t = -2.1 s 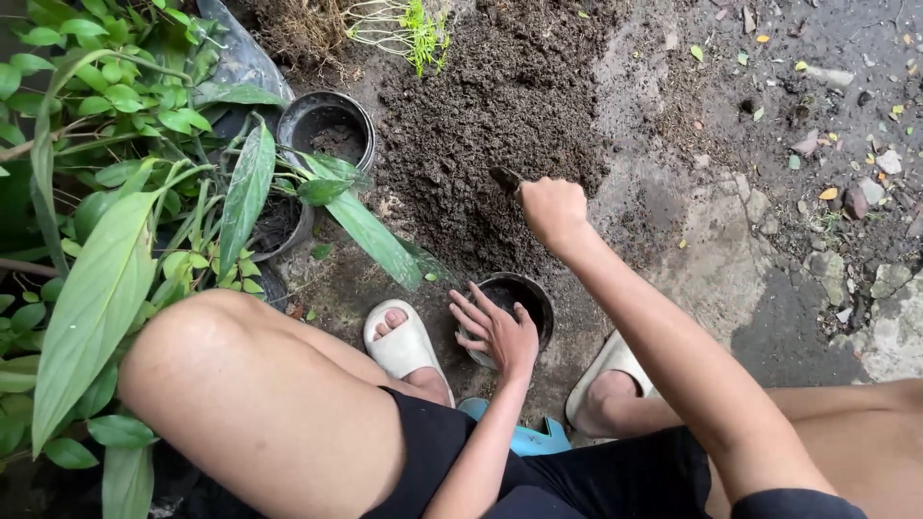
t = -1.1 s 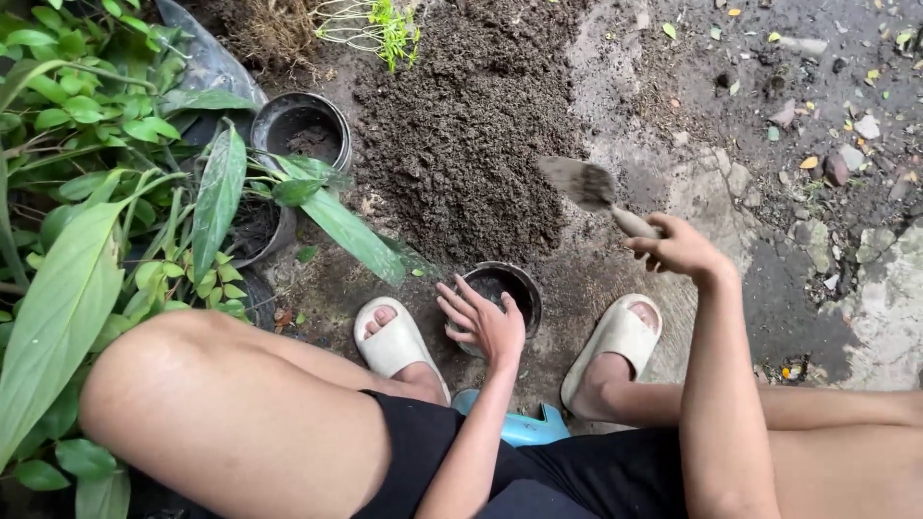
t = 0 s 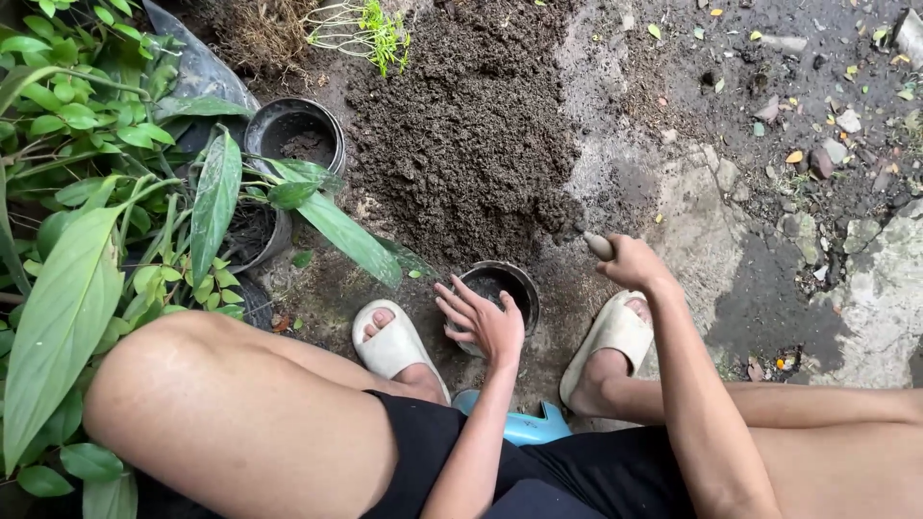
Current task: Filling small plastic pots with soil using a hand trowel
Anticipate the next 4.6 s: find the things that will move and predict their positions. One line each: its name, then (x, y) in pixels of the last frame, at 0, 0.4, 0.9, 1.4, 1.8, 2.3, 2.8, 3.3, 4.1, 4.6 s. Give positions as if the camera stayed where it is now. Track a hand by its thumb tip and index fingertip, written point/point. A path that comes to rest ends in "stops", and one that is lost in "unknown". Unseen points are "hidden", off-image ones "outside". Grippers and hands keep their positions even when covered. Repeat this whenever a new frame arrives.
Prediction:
hand trowel with pale handle: (583, 235) (573, 170) (511, 175) (532, 188) (549, 212) (564, 220) (507, 177) (504, 140) (593, 155) (553, 227)
right hand: (593, 272)/(598, 254) (603, 216)/(604, 186) (537, 193)/(539, 193) (563, 200)/(563, 203) (579, 234)/(576, 238) (588, 241)/(586, 244) (520, 203)/(518, 190) (526, 168)/(530, 169) (637, 188)/(627, 157) (546, 259)/(548, 247)

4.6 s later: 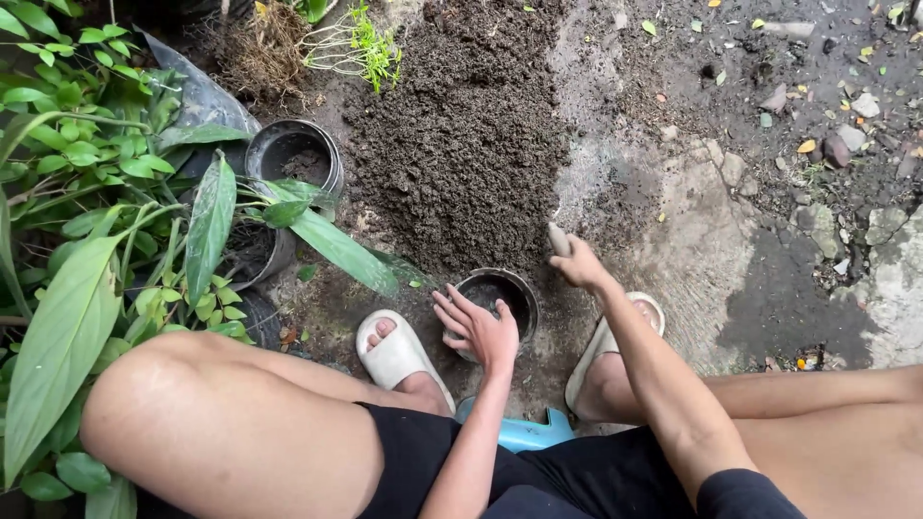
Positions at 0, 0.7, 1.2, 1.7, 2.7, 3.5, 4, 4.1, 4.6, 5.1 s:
hand trowel with pale handle: (555, 231) (557, 163) (514, 163) (512, 179) (535, 205) (547, 244) (552, 167) (548, 157) (523, 160) (525, 163)
right hand: (550, 263)/(552, 251) (574, 202)/(574, 169) (547, 177)/(545, 174) (548, 183)/(549, 185) (559, 247)/(561, 225) (552, 275)/(551, 265) (574, 214)/(578, 181) (570, 209)/(569, 173) (564, 161)/(568, 171) (563, 169)/(566, 179)

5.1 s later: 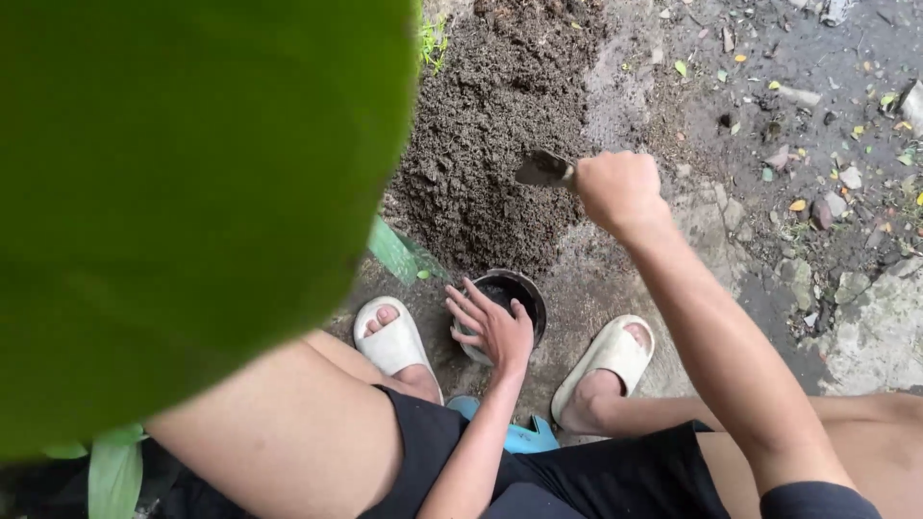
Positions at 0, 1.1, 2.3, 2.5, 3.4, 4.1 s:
hand trowel with pale handle: (562, 173) hidden (628, 252) (556, 249) (547, 184) (550, 192)
right hand: (599, 185)/(599, 195) (550, 215)/(548, 227) (612, 280)/(619, 280) (545, 271)/(552, 255) (568, 218)/(564, 202) (577, 215)/(570, 205)

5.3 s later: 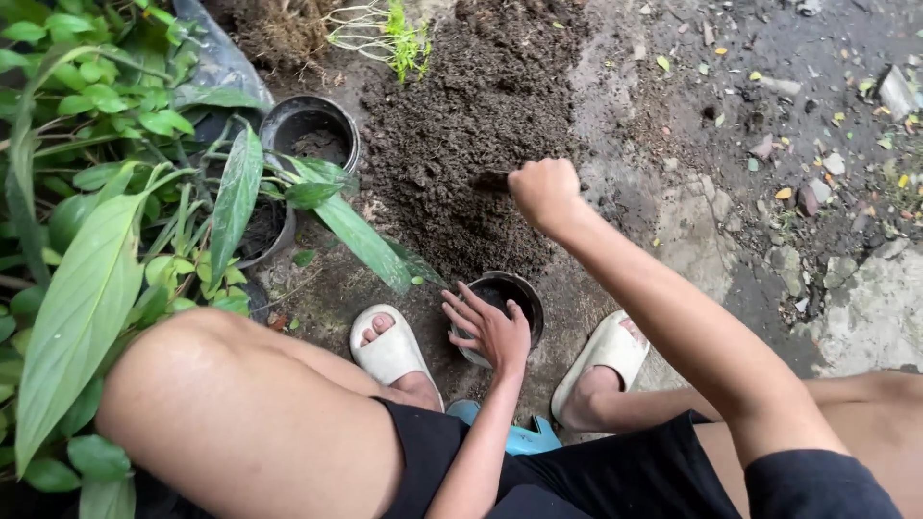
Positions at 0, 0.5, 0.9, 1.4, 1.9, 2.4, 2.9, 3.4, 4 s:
hand trowel with pale handle: (502, 182) (556, 205) (627, 207) (561, 240) (576, 167) (523, 177) (511, 156) (519, 160) (512, 172)
left hand: (511, 306)/(460, 286) (512, 307)/(461, 287) (506, 307)/(456, 286) (473, 305)/(444, 290) (485, 302)/(449, 290) (488, 302)/(451, 289) stops
right hand: (531, 192)/(537, 202) (585, 243)/(580, 234) (634, 247)/(633, 243) (567, 266)/(564, 259) (597, 212)/(595, 179) (543, 197)/(544, 198) (539, 177)/(530, 169) (539, 177)/(548, 178) (541, 178)/(551, 179)

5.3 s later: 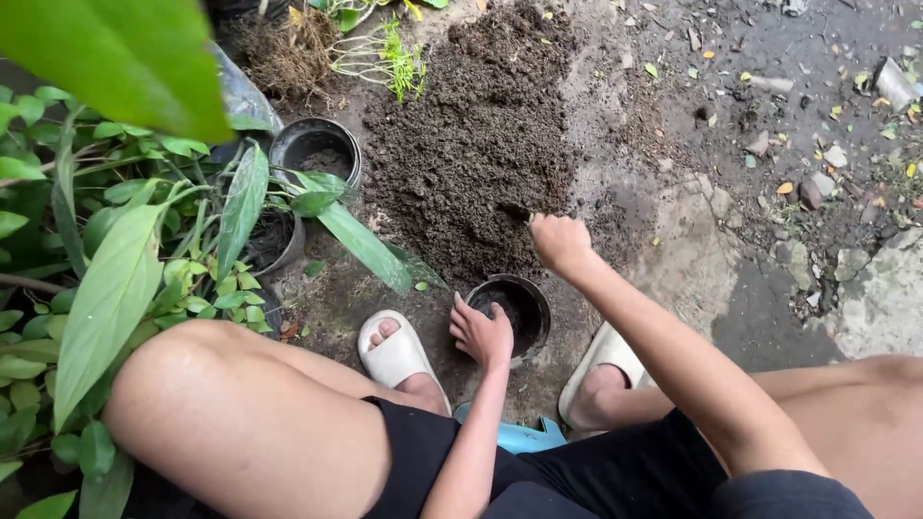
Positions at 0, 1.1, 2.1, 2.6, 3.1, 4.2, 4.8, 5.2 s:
hand trowel with pale handle: (525, 216) (556, 252) (509, 174) (513, 183) (525, 180) (566, 210) (556, 230) (574, 228)
right hand: (549, 237)/(546, 234) (560, 281)/(555, 252) (532, 189)/(533, 189) (536, 203)/(537, 200) (547, 187)/(555, 198) (576, 228)/(584, 232) (542, 260)/(550, 239) (578, 260)/(577, 248)

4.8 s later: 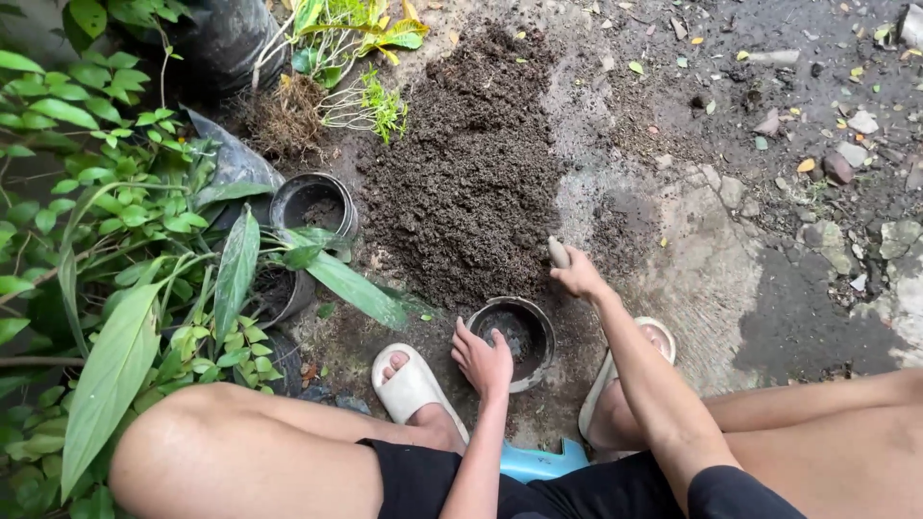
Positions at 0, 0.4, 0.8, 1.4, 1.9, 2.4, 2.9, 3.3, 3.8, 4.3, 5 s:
hand trowel with pale handle: (554, 244) (568, 240) (521, 169) (521, 192) (539, 205) (565, 264) (556, 236) (523, 172) (513, 183) (519, 179) (623, 274)
right hand: (543, 276)/(550, 253) (576, 272)/(574, 259) (560, 197)/(544, 173) (558, 200)/(558, 207) (579, 234)/(573, 219) (575, 309)/(576, 292) (572, 280)/(571, 267) (548, 219)/(547, 195) (548, 201)/(544, 198) (551, 198)/(545, 194) (604, 313)/(613, 313)

